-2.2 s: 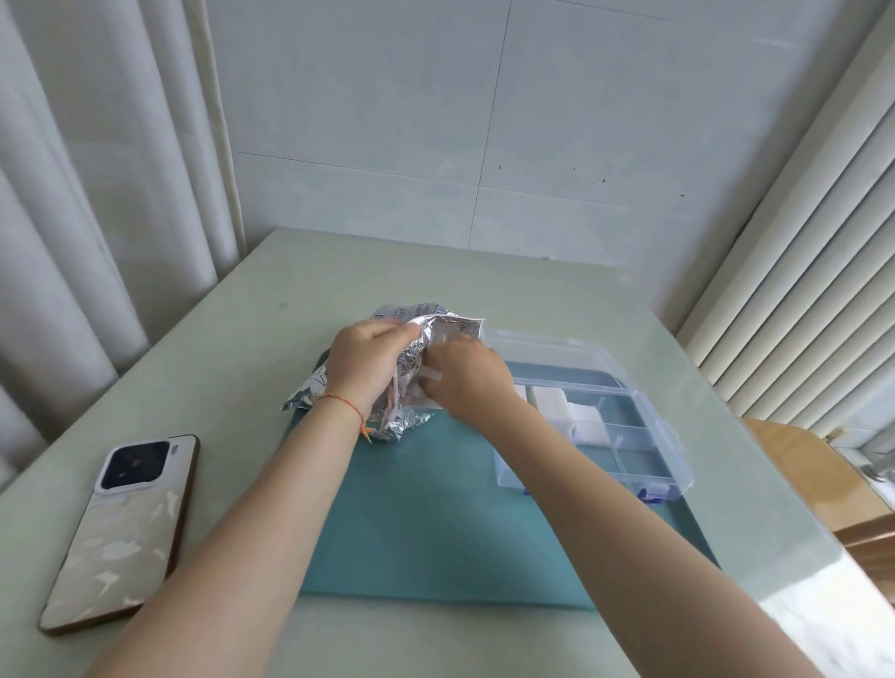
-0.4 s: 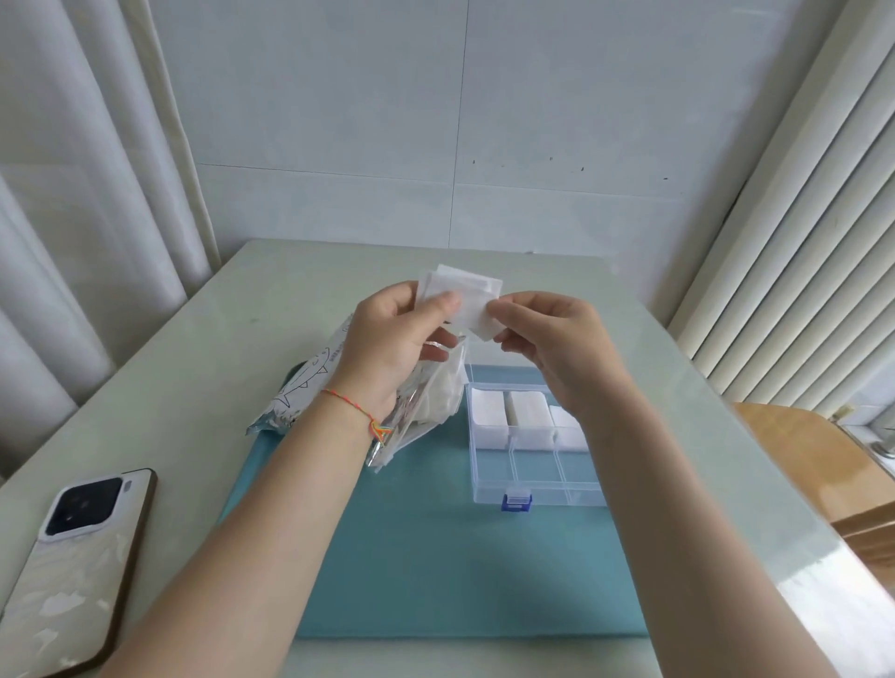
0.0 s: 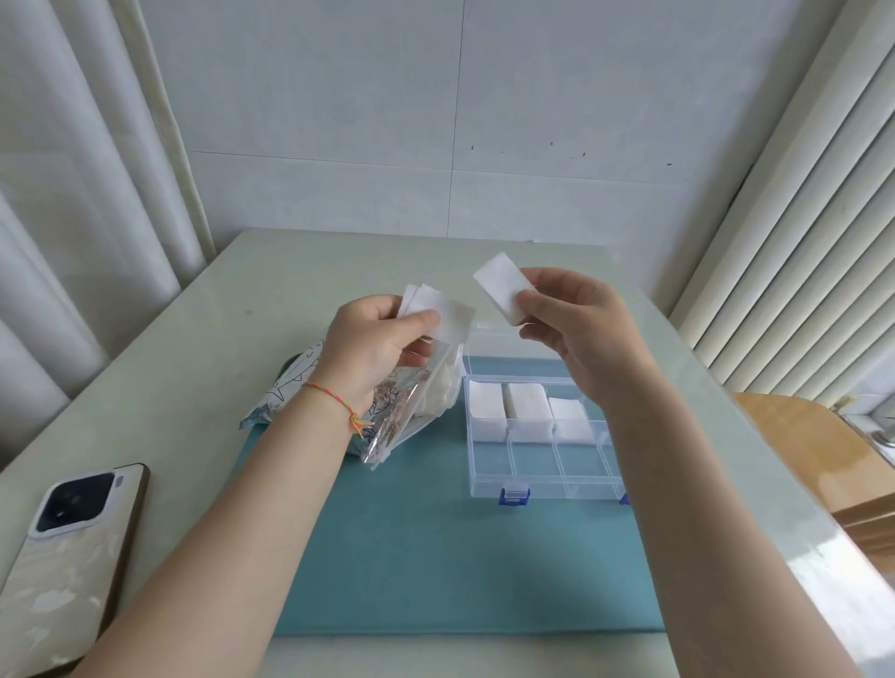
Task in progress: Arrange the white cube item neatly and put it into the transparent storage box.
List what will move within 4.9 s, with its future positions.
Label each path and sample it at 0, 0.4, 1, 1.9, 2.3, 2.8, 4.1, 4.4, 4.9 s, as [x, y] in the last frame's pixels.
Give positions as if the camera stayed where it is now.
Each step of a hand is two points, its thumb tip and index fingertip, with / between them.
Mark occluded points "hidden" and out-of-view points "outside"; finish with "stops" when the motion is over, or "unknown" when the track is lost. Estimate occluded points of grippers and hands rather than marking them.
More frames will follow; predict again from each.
bunch of white square cotton pads: [441, 313] [455, 315] [449, 318] [452, 324] [453, 342] [458, 335] [460, 344] [460, 354] [465, 358]
left hand: [433, 318]/[433, 320] [434, 301]/[453, 303] [449, 321]/[455, 345] [460, 326]/[465, 346] [466, 316]/[486, 326] [465, 308]/[490, 313] [479, 315]/[499, 322] [482, 308]/[501, 319] [494, 326]/[496, 328]
right hand: [521, 299]/[515, 283] [479, 319]/[483, 319] [461, 328]/[471, 332] [444, 363]/[472, 324] [434, 368]/[474, 327] [436, 365]/[481, 317] [435, 378]/[459, 262] [431, 385]/[452, 261] [435, 392]/[459, 256]

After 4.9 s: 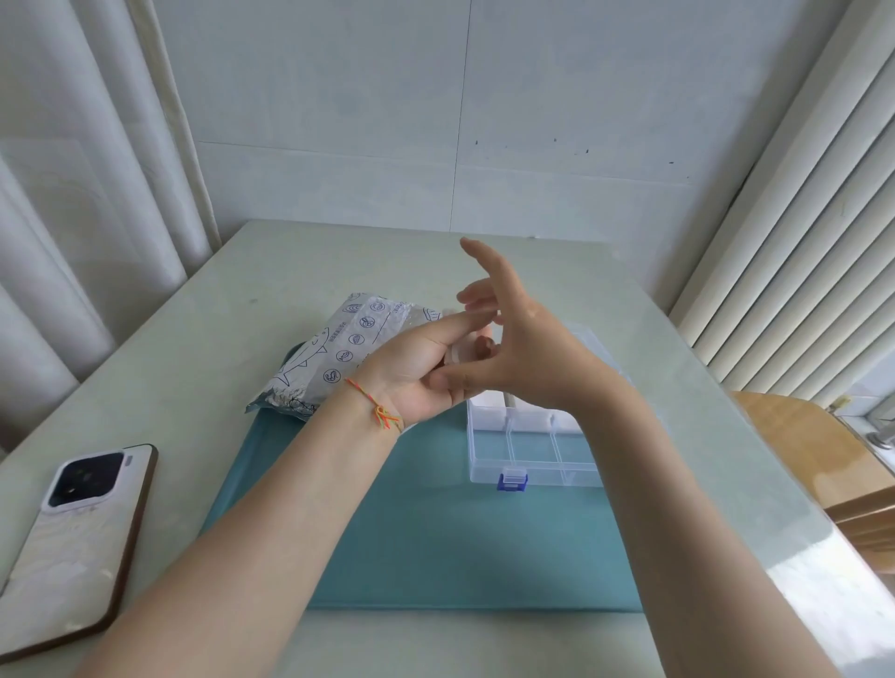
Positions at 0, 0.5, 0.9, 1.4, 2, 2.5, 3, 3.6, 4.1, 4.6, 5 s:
bunch of white square cotton pads: [468, 343] [480, 353] [498, 358] [542, 369] [586, 382] [567, 400] [575, 402] stops
bunch of white square cotton pads: hidden hidden hidden hidden hidden hidden hidden hidden [426, 345] [416, 341] [476, 300]
left hand: [496, 315]/[498, 316] [488, 302]/[482, 321] [504, 286]/[497, 325] [540, 272]/[563, 303] [544, 363]/[549, 360] [546, 388]/[556, 372] [554, 376]/[561, 389] [453, 357]/[412, 362] [394, 331]/[376, 362] [388, 326]/[378, 359] [420, 334]/[404, 338]
right hand: [437, 377]/[463, 245] [475, 327]/[493, 348] [484, 375]/[510, 377] [544, 352]/[546, 356] [599, 379]/[592, 372] [581, 384]/[574, 382] [586, 371]/[586, 379] [470, 345]/[429, 335] [419, 366]/[446, 341] [421, 356]/[438, 360] [494, 303]/[491, 307]

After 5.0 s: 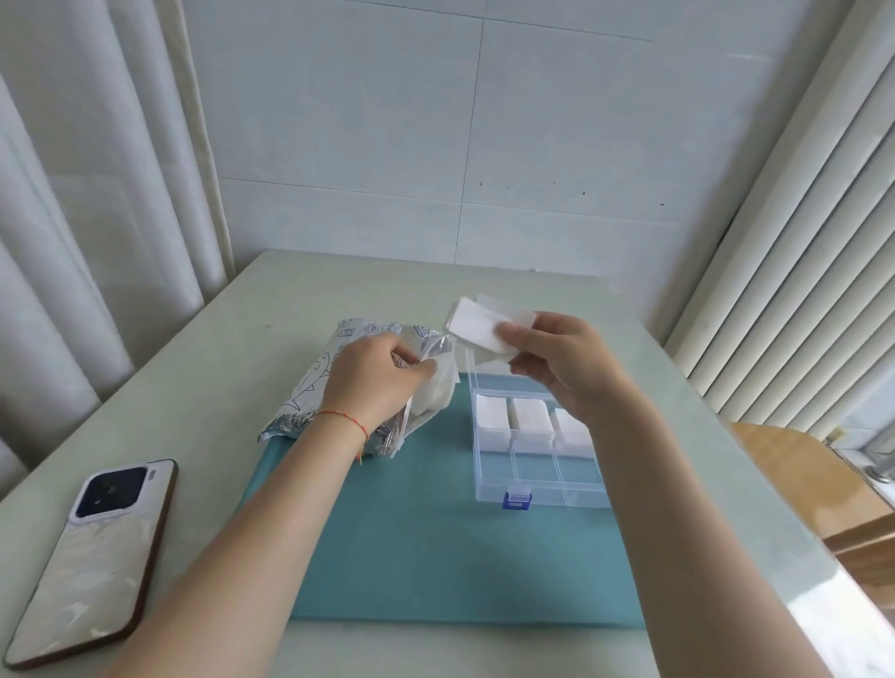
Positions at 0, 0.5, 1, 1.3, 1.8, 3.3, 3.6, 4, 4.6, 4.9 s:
bunch of white square cotton pads: [484, 328] [460, 332] [439, 355] [439, 371] [441, 371] [481, 342] [478, 341] [475, 344] [474, 355] [476, 355]
single white square cotton pad: hidden hidden [494, 369] [489, 371] [478, 362] hidden hidden hidden hidden hidden
left hand: [430, 360]/[416, 363] [468, 323]/[480, 315] [448, 348]/[454, 335] [442, 371]/[439, 359] [438, 379]/[444, 360] [469, 341]/[479, 340] [466, 333]/[472, 333] [457, 334]/[470, 338] [463, 356]/[472, 351] [473, 362]/[477, 354]
right hand: [501, 331]/[498, 335] [476, 330]/[475, 339] [532, 336]/[527, 341] [514, 363]/[518, 366] [479, 375]/[503, 348] [498, 341]/[492, 341] [491, 336]/[499, 341] [490, 342]/[484, 342] [493, 350]/[476, 352] [506, 344]/[480, 342]

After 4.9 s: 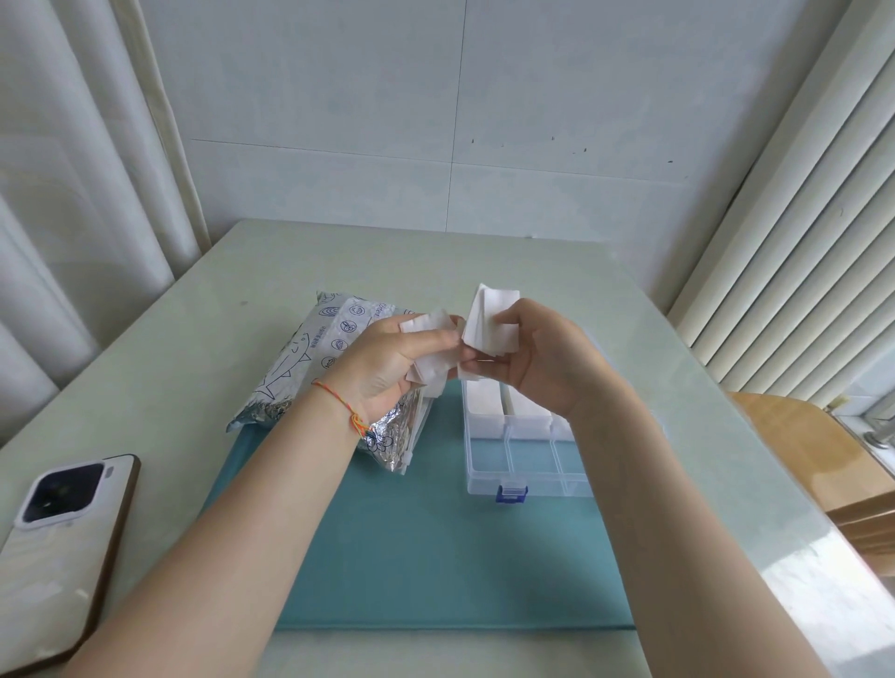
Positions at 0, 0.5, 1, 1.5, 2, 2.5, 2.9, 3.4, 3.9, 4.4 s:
bunch of white square cotton pads: [464, 333] [452, 342] [478, 320] [463, 317] [462, 324] [482, 301] [466, 305] [462, 318] [461, 317] [454, 324]
left hand: [460, 341]/[466, 331] [460, 335]/[453, 315] [432, 332]/[433, 328] [440, 324]/[445, 309] [435, 321]/[456, 307] [417, 311]/[419, 285] [437, 313]/[436, 299] [435, 296]/[450, 300] [441, 290]/[457, 300] [429, 303]/[440, 299]
right hand: [498, 321]/[469, 319] [475, 340]/[456, 343] [498, 317]/[495, 311] [471, 324]/[474, 322] [465, 329]/[470, 303] [490, 313]/[507, 302] [475, 310]/[473, 292] [471, 322]/[469, 303] [473, 322]/[475, 303] [460, 328]/[450, 322]

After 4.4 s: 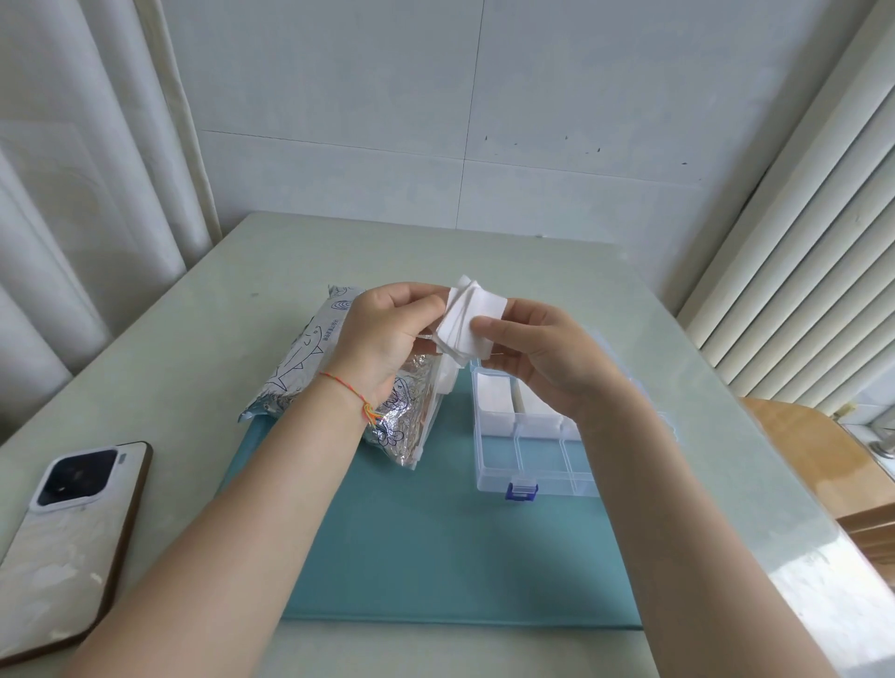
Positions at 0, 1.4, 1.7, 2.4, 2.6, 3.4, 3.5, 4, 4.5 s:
bunch of white square cotton pads: [468, 320] [474, 325] [469, 317] [476, 323] [472, 320] [471, 349] [467, 354] [456, 363] [458, 364]
left hand: [444, 299]/[455, 295] [457, 296]/[465, 303] [459, 307]/[457, 307] [485, 306]/[485, 317] [471, 311]/[477, 310] [489, 300]/[516, 331] [476, 295]/[506, 338] [460, 294]/[484, 344] [468, 295]/[490, 334]
right hand: [475, 325]/[463, 319] [478, 323]/[489, 313] [457, 316]/[485, 324] [454, 341]/[485, 318] [454, 336]/[489, 315] [449, 378]/[484, 334] [443, 388]/[479, 338] [445, 402]/[475, 345] [445, 393]/[470, 347]

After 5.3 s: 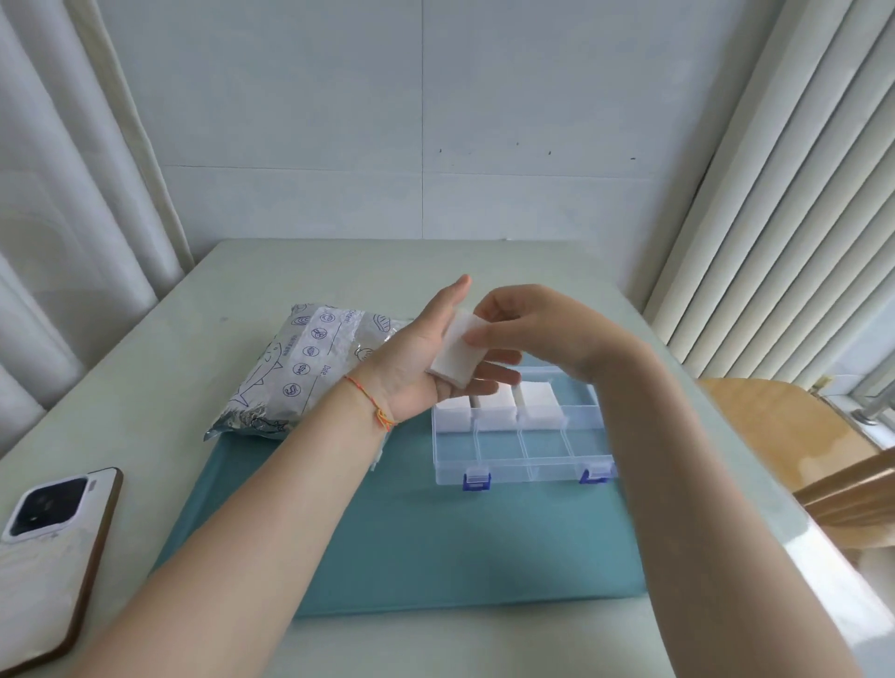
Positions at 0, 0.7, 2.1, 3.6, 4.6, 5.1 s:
bunch of white square cotton pads: [460, 348] [551, 375] [542, 412] hidden hidden hidden
left hand: [476, 281]/[517, 337] [546, 396]/[522, 354] [536, 414]/[537, 408] [358, 357]/[337, 375] [350, 345]/[351, 357] [354, 349]/[353, 362]
right hand: [467, 340]/[474, 339] [563, 374]/[565, 367] [537, 400]/[540, 390] [395, 364]/[399, 344] [386, 352]/[386, 332] [410, 315]/[400, 317]

